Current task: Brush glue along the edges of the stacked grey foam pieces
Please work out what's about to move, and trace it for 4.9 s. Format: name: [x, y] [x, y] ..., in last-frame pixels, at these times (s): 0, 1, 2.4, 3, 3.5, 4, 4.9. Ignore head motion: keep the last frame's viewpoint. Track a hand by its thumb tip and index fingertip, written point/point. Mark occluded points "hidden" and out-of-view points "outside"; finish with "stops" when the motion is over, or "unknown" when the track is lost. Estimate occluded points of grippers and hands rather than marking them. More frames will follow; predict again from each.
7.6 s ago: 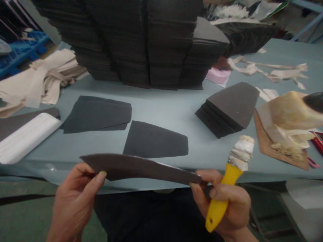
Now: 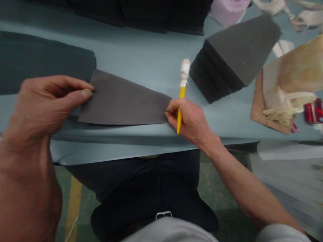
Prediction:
yellow-handled glue brush: [182, 95] [184, 95] [180, 100] [181, 102] [181, 101] [159, 99] [160, 107]
grey tapered foam piece: [125, 101] [128, 102] [130, 108] [129, 107] [133, 106] [130, 105] [132, 107]
right hand: [170, 113]/[167, 114] [168, 116]/[170, 114] [167, 113]/[166, 114] [167, 112]/[167, 113] [167, 110]/[167, 113] [148, 109]/[143, 112] [152, 115]/[147, 112]

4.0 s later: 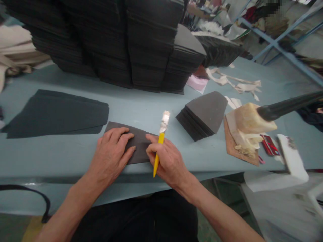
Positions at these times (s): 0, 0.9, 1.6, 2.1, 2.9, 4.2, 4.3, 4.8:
yellow-handled glue brush: [160, 143] [160, 146] [162, 146] [166, 146] [143, 141] [116, 122] [116, 124] [146, 130]
grey tapered foam piece: [135, 144] [136, 145] [133, 145] [136, 146] [128, 154] stops
dark tapered fabric piece: [60, 113] [60, 113] [60, 113] [60, 113] [65, 114] [72, 135] [72, 138] [109, 141]
left hand: [133, 145]/[133, 136] [136, 147]/[138, 134] [130, 149]/[121, 126] [131, 149]/[123, 127] [95, 127]/[86, 111] [93, 147]/[96, 140] [96, 148]/[97, 141] [64, 153]/[67, 141]
right hand: [151, 150]/[148, 154] [153, 153]/[148, 150] [154, 154]/[150, 151] [157, 154]/[154, 152] [135, 151]/[131, 147] [93, 129]/[102, 123] [100, 129]/[104, 125] [133, 137]/[136, 134]

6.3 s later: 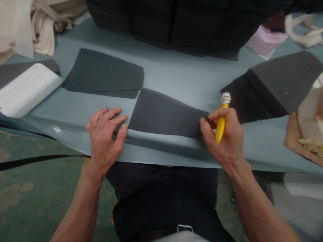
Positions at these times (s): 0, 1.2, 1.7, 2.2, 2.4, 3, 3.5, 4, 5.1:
yellow-handled glue brush: [223, 116] [229, 127] [257, 158] outside outside outside outside outside outside
dark tapered fabric piece: [167, 115] [154, 113] [150, 113] stops
right hand: [201, 121]/[210, 119] [212, 131]/[215, 134] [249, 168]/[233, 165] outside outside outside outside outside outside

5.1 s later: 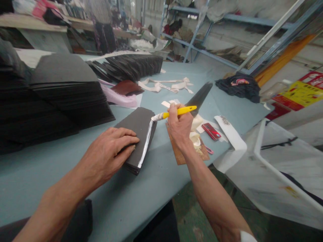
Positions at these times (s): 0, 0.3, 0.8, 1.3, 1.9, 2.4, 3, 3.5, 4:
yellow-handled glue brush: [173, 114] [172, 104] [174, 112] [138, 126] [106, 137] [117, 129] [128, 119] [122, 117] [121, 134]
left hand: [136, 145]/[140, 143] [136, 145]/[140, 143] [136, 147]/[141, 143] [150, 155]/[141, 140] [150, 158]/[145, 140] [152, 159]/[145, 140] stops
right hand: [171, 102]/[169, 112] [171, 91]/[168, 106] [171, 99]/[170, 112] [133, 111]/[136, 125] [90, 126]/[105, 136] [103, 120]/[114, 129] [116, 107]/[125, 119] [107, 111]/[120, 117] [111, 132]/[118, 136]

